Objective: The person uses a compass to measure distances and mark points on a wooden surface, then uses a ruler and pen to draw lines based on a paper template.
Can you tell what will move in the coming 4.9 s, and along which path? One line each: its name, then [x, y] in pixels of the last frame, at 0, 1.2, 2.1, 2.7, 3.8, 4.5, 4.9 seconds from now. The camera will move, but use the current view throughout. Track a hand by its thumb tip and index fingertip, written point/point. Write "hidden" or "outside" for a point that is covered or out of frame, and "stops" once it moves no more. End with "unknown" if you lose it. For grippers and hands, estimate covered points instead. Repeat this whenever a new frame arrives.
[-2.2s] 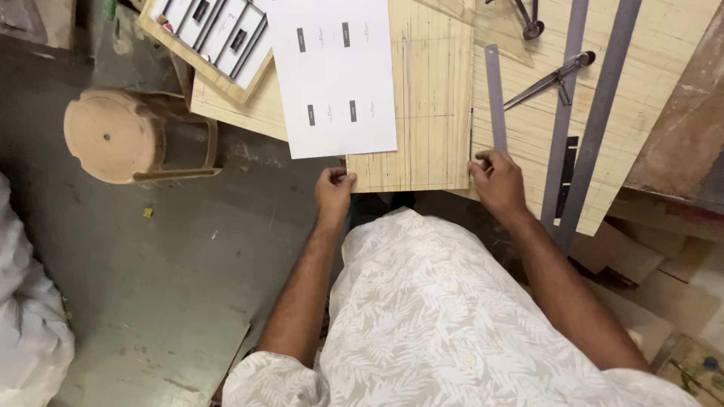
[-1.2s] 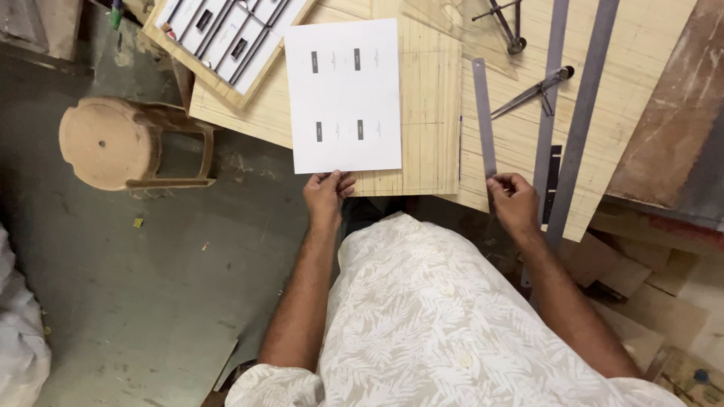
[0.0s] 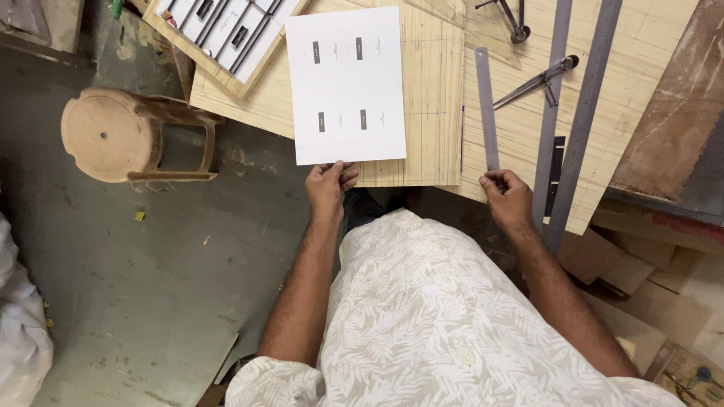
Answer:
left hand: [339, 161]/[339, 161] [341, 161]/[341, 162] [344, 165]/[350, 172] [387, 182]/[378, 167] outside [372, 155]/[374, 146] [380, 185]/[389, 152]
right hand: [483, 180]/[487, 179] [482, 181]/[486, 180] [481, 182]/[485, 180] [479, 184]/[484, 183] [475, 192]/[480, 187] [476, 192]/[480, 189] [516, 150]/[524, 145]

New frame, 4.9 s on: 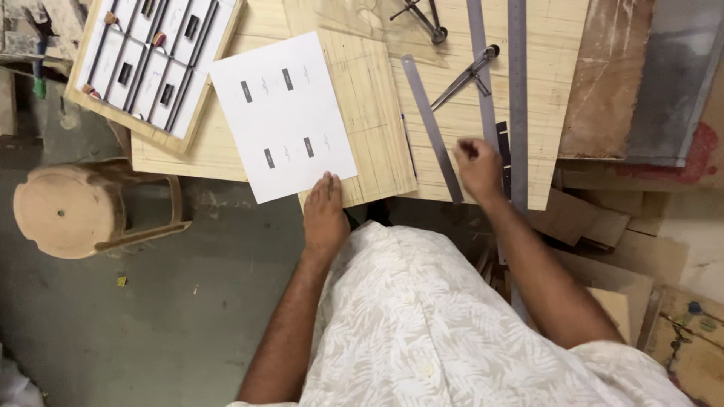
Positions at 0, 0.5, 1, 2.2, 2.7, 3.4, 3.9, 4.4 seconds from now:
small metal divider compass: [468, 75] [475, 74] [420, 154] [402, 180] [404, 179] [415, 187] [421, 191] [422, 192]
left hand: [333, 208]/[333, 176] [333, 212]/[335, 176] [409, 189]/[419, 187] [390, 201]/[391, 212] [390, 201]/[391, 207] [403, 210]/[396, 212] [407, 214]/[402, 214] [408, 214]/[403, 216]
right hand: [454, 147]/[461, 141] [481, 73]/[487, 68] [431, 164]/[432, 158] [434, 188]/[429, 176] [425, 199]/[424, 180] [419, 202]/[444, 158] [430, 191]/[442, 158] [440, 183]/[444, 160]

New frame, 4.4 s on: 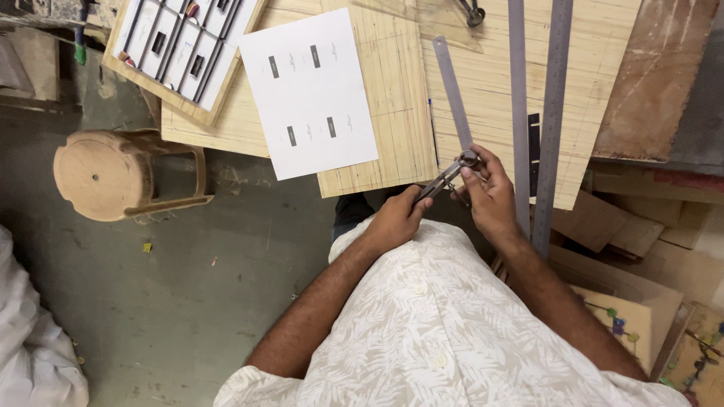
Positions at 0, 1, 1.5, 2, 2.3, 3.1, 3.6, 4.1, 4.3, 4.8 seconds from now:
small metal divider compass: [445, 179] [523, 147] [515, 154] [443, 160] [443, 158] [430, 167] [413, 168] [464, 155] [474, 161] [457, 171]
left hand: [430, 200]/[424, 202] [422, 198]/[420, 211] [364, 190]/[359, 200] [345, 196]/[340, 204] [346, 195]/[341, 203] [346, 195]/[342, 203] [346, 195]/[341, 203] [349, 194]/[348, 209] [355, 193]/[355, 211] [380, 196]/[378, 204]
right hand: [465, 170]/[471, 147] [551, 134]/[559, 125] [545, 143]/[556, 129] [459, 160]/[462, 150] [459, 156]/[462, 148] [442, 171]/[435, 162] [423, 172]/[415, 163] [471, 152]/[476, 140] [481, 155]/[487, 138] [470, 159]/[476, 142]

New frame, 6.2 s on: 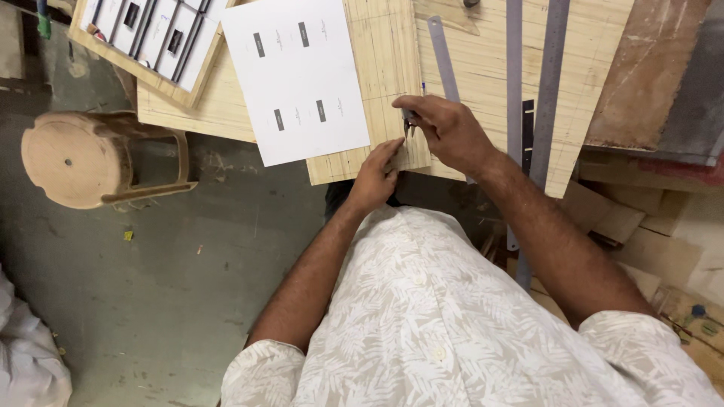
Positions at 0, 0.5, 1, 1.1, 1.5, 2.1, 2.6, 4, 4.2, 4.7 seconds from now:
white printed paper template: [296, 75] [296, 75] [296, 75] [296, 75] [296, 75] [294, 71] [233, 8] [225, 15] stops
small metal divider compass: [408, 125] [408, 127] [409, 126] [409, 126] [409, 126] [442, 127] [437, 127] [429, 169] [430, 173] [405, 150]
small plywood board with ruled lines: [365, 93] [365, 93] [365, 93] [365, 93] [365, 93] [365, 93] [365, 93] [376, 86] [393, 83] [397, 88]
left hand: [394, 172]/[403, 137] [394, 173]/[404, 136] [406, 128]/[407, 122] [406, 128]/[408, 124] [407, 130]/[409, 125] [298, 153]/[291, 161] [213, 106]/[207, 102] [340, 158]/[325, 134] [341, 147]/[327, 120] [337, 150]/[329, 129]
right hand: [411, 121]/[395, 103] [412, 121]/[398, 104] [416, 131]/[394, 98] [421, 122]/[395, 96] [432, 126]/[397, 96] [459, 123]/[463, 99] [450, 124]/[455, 101] [440, 153]/[443, 138] [445, 157]/[449, 140] [417, 145]/[420, 122]

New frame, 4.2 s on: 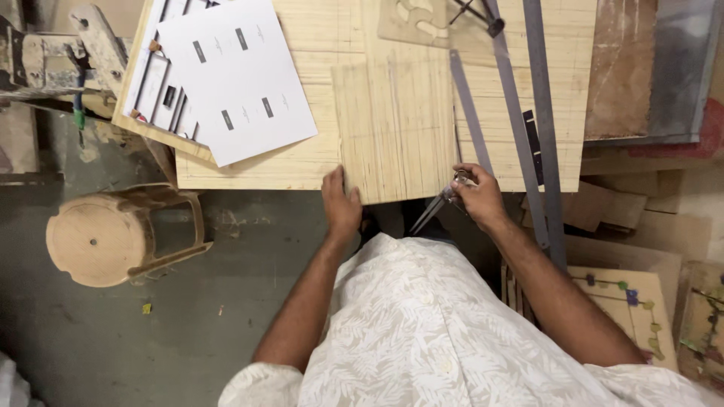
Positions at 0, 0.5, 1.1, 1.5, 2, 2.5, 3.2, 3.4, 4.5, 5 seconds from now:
small metal divider compass: [441, 201] [403, 195] [347, 200] [349, 200] [346, 201] [343, 167] [339, 116] [340, 108] [332, 108] [339, 88]
small plywood board with ruled lines: [396, 129] [414, 133] stops
left hand: [354, 189]/[338, 167] [351, 193]/[341, 174] [361, 210]/[368, 193] [360, 209]/[369, 193] [360, 209]/[369, 193] [354, 200]/[348, 197] [356, 202]/[349, 198] stops
right hand: [453, 184]/[454, 168] [426, 179]/[425, 158] [384, 186]/[371, 178] [387, 189]/[372, 180] [385, 190]/[371, 181] [374, 204]/[357, 197] [382, 89]/[375, 79] [379, 84]/[370, 79] [378, 85]/[366, 81] [374, 65]/[369, 52]

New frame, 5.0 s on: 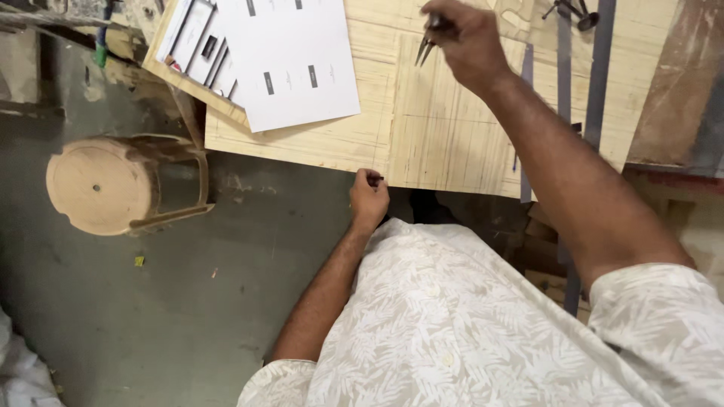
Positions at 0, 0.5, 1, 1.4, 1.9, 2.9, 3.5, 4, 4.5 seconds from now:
small metal divider compass: [429, 37] [507, 121] [558, 114] stops
short steel ruler: [527, 122] [527, 122] [541, 112] [512, 121] [413, 107] [441, 113] stops
blue ballpoint pen: [515, 158] [515, 158] [515, 158] [515, 158] [520, 130] [475, 193] [461, 197] stops
left hand: [383, 179]/[376, 175] [388, 178]/[383, 175] [387, 180]/[380, 177] [438, 173]/[434, 167] [398, 128]/[396, 129] [416, 166]/[429, 79] stops
right hand: [434, 27]/[432, 10] [496, 155]/[502, 136] [523, 178]/[538, 174] [492, 205]/[494, 198] [515, 140]/[523, 139] [448, 180]/[455, 178] [439, 190]/[445, 188] [440, 194]/[444, 190] [442, 196]/[444, 192]

